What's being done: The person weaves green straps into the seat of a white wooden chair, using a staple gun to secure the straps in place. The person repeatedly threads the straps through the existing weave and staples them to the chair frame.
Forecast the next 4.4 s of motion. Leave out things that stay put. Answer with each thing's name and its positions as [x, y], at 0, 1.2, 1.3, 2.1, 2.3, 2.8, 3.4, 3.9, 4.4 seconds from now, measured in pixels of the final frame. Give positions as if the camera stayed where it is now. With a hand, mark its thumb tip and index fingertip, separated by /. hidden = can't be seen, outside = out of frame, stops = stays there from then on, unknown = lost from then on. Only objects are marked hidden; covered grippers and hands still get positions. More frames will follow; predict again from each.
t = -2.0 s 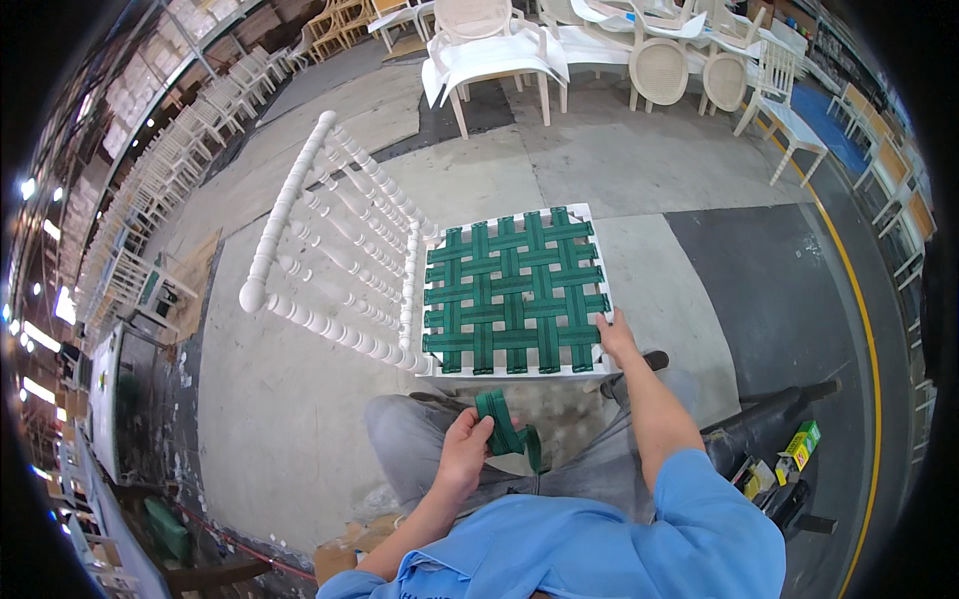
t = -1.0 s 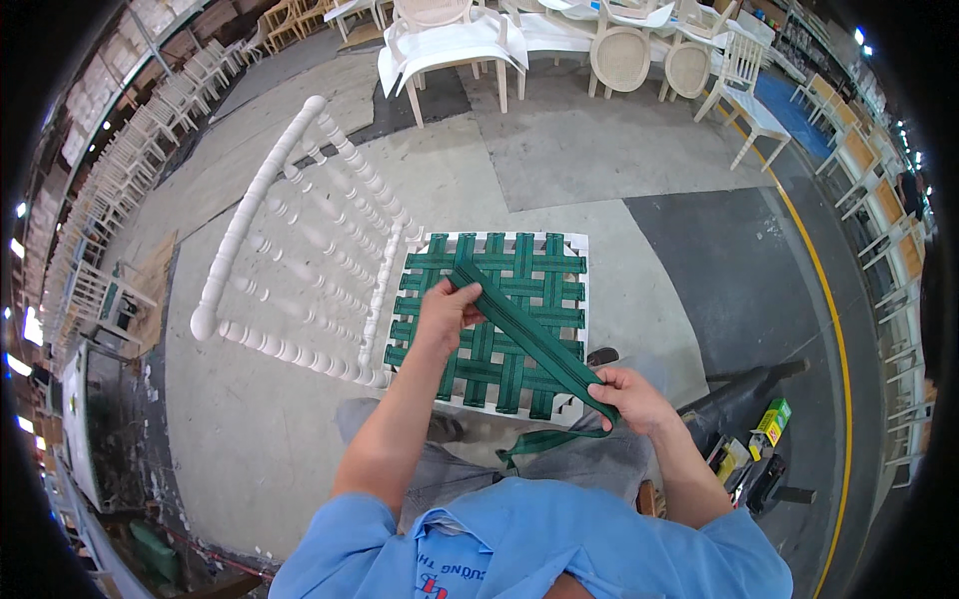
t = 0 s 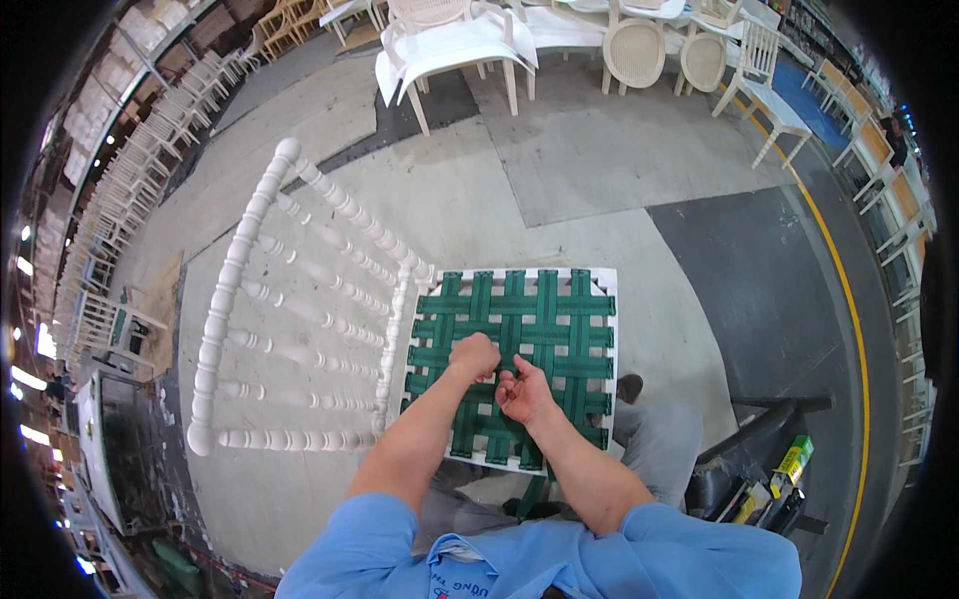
long green webbing strap: [517, 392] [540, 393] [547, 391] [515, 412] [514, 437] [508, 434] [527, 386] [490, 344] [498, 353]
left hand: [493, 352]/[489, 367] [496, 350]/[499, 356] [487, 336]/[484, 337] [472, 368]/[478, 356] [468, 395]/[468, 387] [462, 387]/[461, 371] [519, 399]/[535, 396] [447, 316]/[430, 303] [461, 317]/[441, 299]
right hand: [517, 352]/[506, 366] [528, 460]/[542, 446] [558, 477]/[574, 463] [495, 377]/[484, 363] [484, 390]/[478, 375] [482, 390]/[474, 382] [517, 369]/[516, 366] [445, 292]/[448, 291] [442, 287]/[443, 279]

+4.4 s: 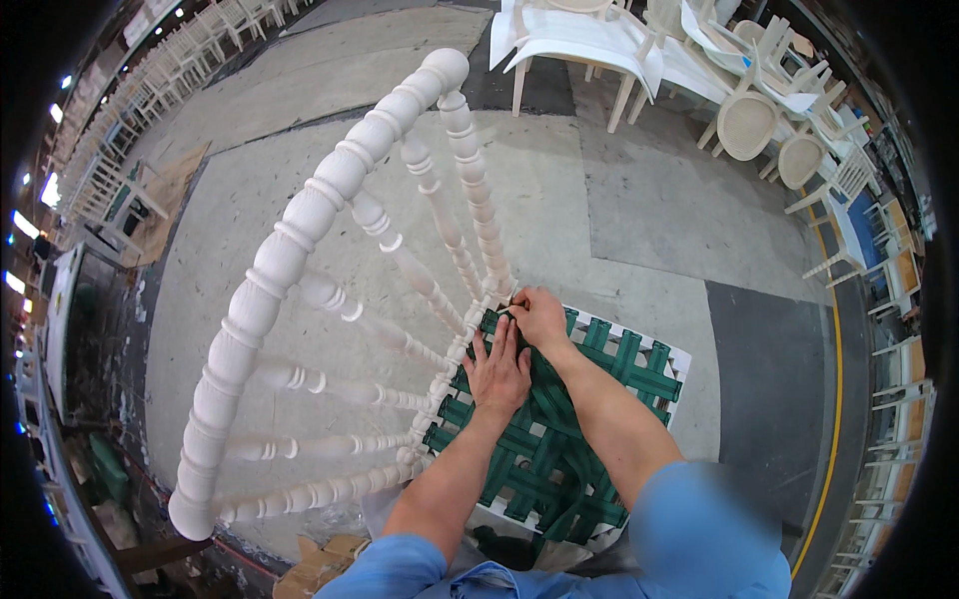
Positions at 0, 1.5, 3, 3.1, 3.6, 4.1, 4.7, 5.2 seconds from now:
long green webbing strap: [551, 401] [556, 394] [559, 425] [561, 423] [560, 409] [556, 393] [550, 374] [550, 374]
yellow pneumatic staple gun: hidden [726, 456] [531, 337] [533, 333] [558, 338] [694, 485] [696, 569] [644, 544]
left hand: [528, 350]/[510, 320] [522, 342]/[515, 310] [524, 352]/[525, 345] [524, 352]/[525, 346] [524, 350]/[524, 344] [603, 415]/[627, 412] [691, 554]/[689, 546] [642, 541]/[645, 524]
right hand: [513, 305]/[516, 296] [716, 430]/[717, 407] [511, 316]/[522, 325] [514, 313]/[525, 322] [534, 308]/[548, 316] [698, 456]/[684, 438] [729, 535]/[712, 529] [740, 564]/[738, 572]

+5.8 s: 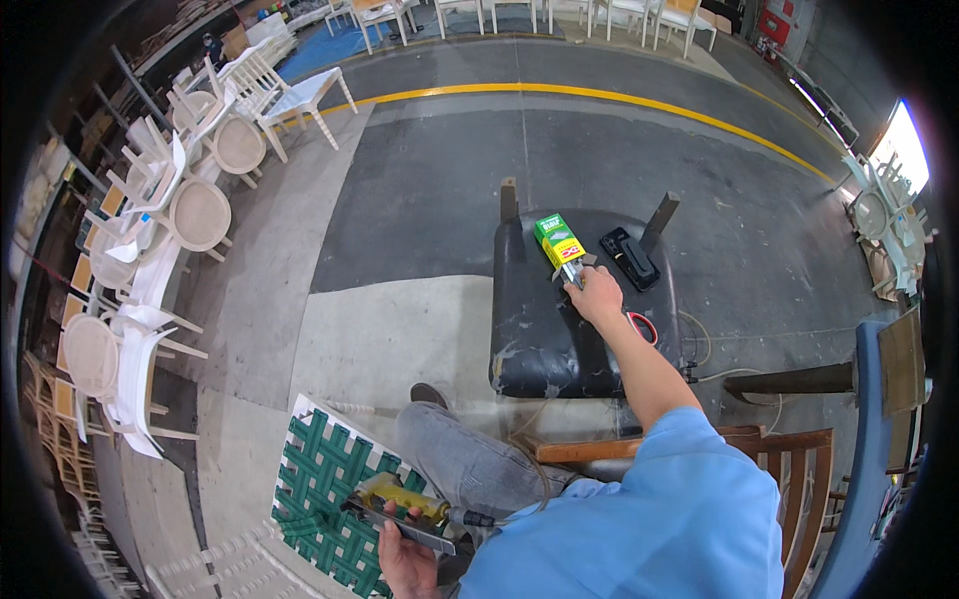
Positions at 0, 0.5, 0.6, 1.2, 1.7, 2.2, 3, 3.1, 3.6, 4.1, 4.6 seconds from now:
yellow pneumatic staple gun: [399, 509] [399, 511] [396, 511] [378, 518] [378, 513] [379, 517] [379, 509] [375, 510] [344, 518] [345, 499] [535, 308]
strip of metal staples: [572, 274] [569, 310] [569, 310] [538, 317] [333, 502] [354, 531] hidden hidden hidden hidden hidden
left hand: [389, 523]/[400, 504] [378, 524]/[386, 506] [376, 525]/[383, 505] [383, 532]/[367, 508] [364, 524]/[373, 499] [403, 524]/[376, 503] [379, 533]/[375, 509] [369, 539]/[368, 515] [364, 540]/[357, 534] [339, 539]/[348, 521] [405, 544]/[433, 542]
right hand: [569, 285]/[584, 278] [612, 273]/[617, 272] [618, 267]/[621, 267] [555, 322]/[553, 314] [364, 495]/[358, 488] [375, 522]/[374, 517] [361, 480]/[380, 508] [354, 482]/[373, 509] [322, 493]/[342, 505] [335, 496]/[340, 476] [504, 302]/[513, 279]

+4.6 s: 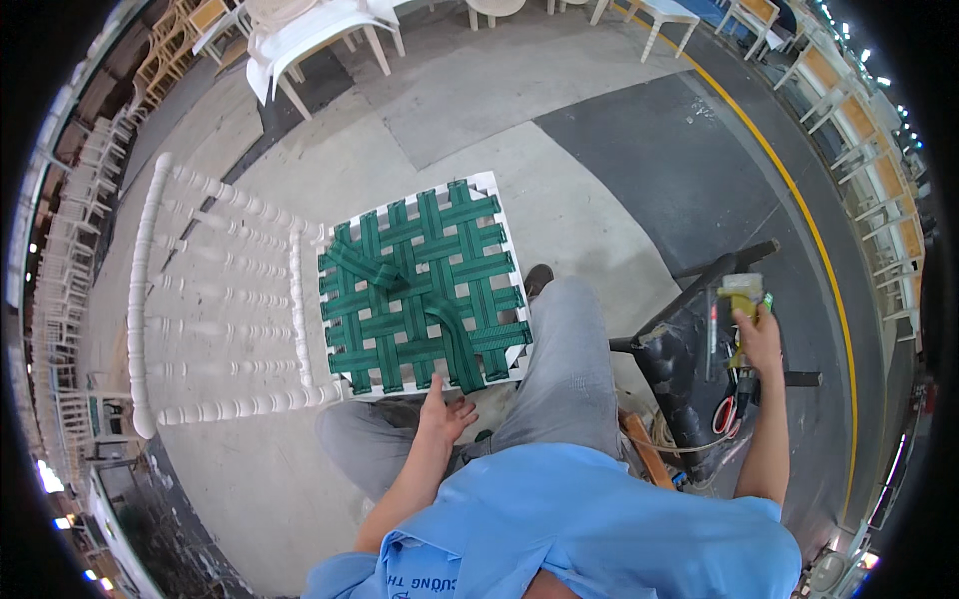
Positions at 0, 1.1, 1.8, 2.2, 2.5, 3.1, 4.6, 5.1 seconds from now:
white wooden chair with green woven seat: [345, 307] [345, 307] [345, 307] [345, 307] [348, 314] [329, 283] [332, 283] [324, 287]
long green webbing strap: [437, 311] [423, 340] [477, 358] [498, 352] [459, 324] [421, 311] [457, 336] [444, 323]
yellow pneumatic staple gun: [734, 322] [705, 340] [714, 352] stops
left hand: [429, 373]/[440, 391] [420, 368]/[429, 368] [529, 408]/[533, 404] [554, 443]/[556, 438] [436, 373]/[434, 377] [381, 356]/[391, 349] [403, 343]/[419, 344] [409, 341]/[424, 348]
right hand: [731, 298]/[737, 291] [705, 335]/[712, 331] [588, 294]/[579, 303] [445, 317]/[447, 335] [470, 345]/[477, 359] [426, 319]/[431, 335] [510, 395]/[520, 407] [489, 379]/[496, 380]

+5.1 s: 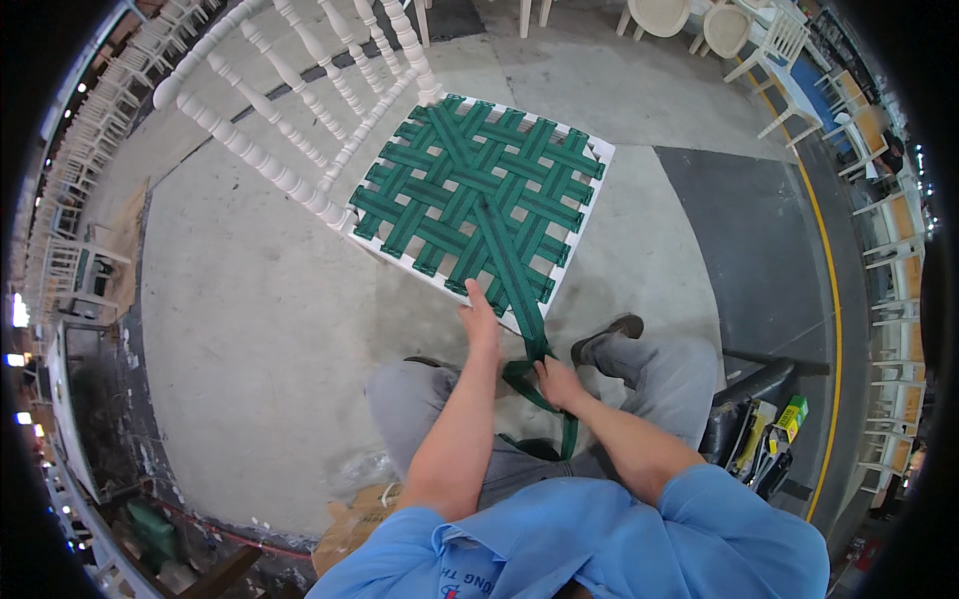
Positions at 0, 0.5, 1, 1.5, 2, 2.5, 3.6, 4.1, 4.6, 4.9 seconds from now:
long green webbing strap: [514, 285] [510, 283] [486, 282] [514, 280] [523, 268] [525, 268] [495, 274] stops
yellow pneumatic staple gun: [752, 431] [752, 431] [752, 431] [761, 439] [641, 334] [566, 317] [598, 323] [570, 317] [561, 317] [592, 317]
left hand: [478, 281]/[483, 298] [539, 343]/[515, 355] [522, 334]/[495, 345] [531, 333]/[512, 343] [539, 335]/[525, 341] [543, 336]/[534, 341] [500, 263]/[511, 274] [511, 248]/[516, 259] stops
right hand: [536, 362]/[539, 368] [528, 358]/[528, 359] [705, 382]/[707, 370] [751, 440]/[761, 428] [625, 302]/[631, 311] [533, 293]/[546, 299] [572, 297]/[579, 304] [536, 296]/[553, 303] [526, 299]/[544, 306] [567, 297]/[575, 303]

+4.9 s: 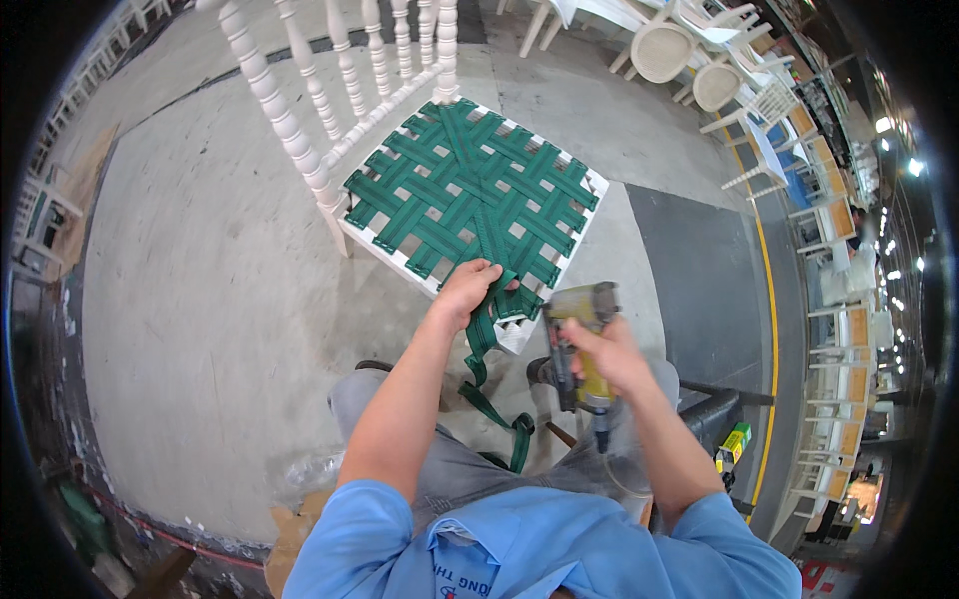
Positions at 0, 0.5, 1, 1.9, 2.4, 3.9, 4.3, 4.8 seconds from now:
white wooden chair with green woven seat: [427, 177] [427, 177] [427, 177] [427, 177] [427, 177] [427, 177] [427, 177] [466, 173]
long green webbing strap: [490, 288] [477, 306] [498, 313] [470, 355] [483, 337] [512, 388] [512, 369] [495, 378]
yellow pneumatic staple gun: [584, 344] [738, 460] [688, 446] [688, 446] [688, 446] [688, 446] [688, 446] hidden
red-handled scissors: [704, 510] [704, 510] [704, 510] [714, 520] [601, 363] [717, 483] [738, 437] hidden
left hand: [507, 267]/[511, 273] [489, 318]/[482, 320] [509, 290]/[508, 307] [474, 343]/[475, 348] [468, 320]/[477, 324] [511, 365]/[519, 366] [495, 356]/[506, 353] [452, 356]/[461, 349]
right hand: [570, 325]/[572, 330] [749, 435]/[739, 438] [700, 461]/[691, 467] [711, 533]/[718, 513] [607, 385]/[608, 342] [718, 477]/[730, 481] [731, 433]/[744, 426] [588, 213]/[587, 216]

